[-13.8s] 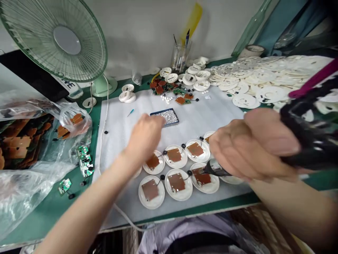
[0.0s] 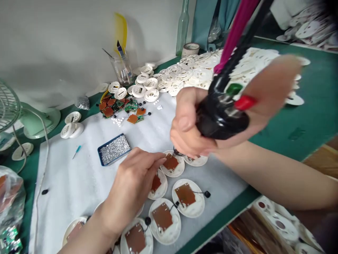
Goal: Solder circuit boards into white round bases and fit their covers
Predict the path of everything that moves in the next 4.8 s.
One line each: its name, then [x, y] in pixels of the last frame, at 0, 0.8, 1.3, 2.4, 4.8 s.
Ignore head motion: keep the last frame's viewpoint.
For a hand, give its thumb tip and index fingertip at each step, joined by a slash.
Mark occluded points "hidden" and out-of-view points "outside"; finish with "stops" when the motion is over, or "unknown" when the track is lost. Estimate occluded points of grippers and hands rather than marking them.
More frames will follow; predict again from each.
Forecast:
black electric screwdriver with magenta strap: hidden [202, 122] [214, 124] [200, 123] [233, 129]
left hand: [162, 163]/[170, 160] [160, 175]/[174, 170] [165, 166]/[171, 164] [165, 168]/[173, 166] [167, 169]/[176, 170]

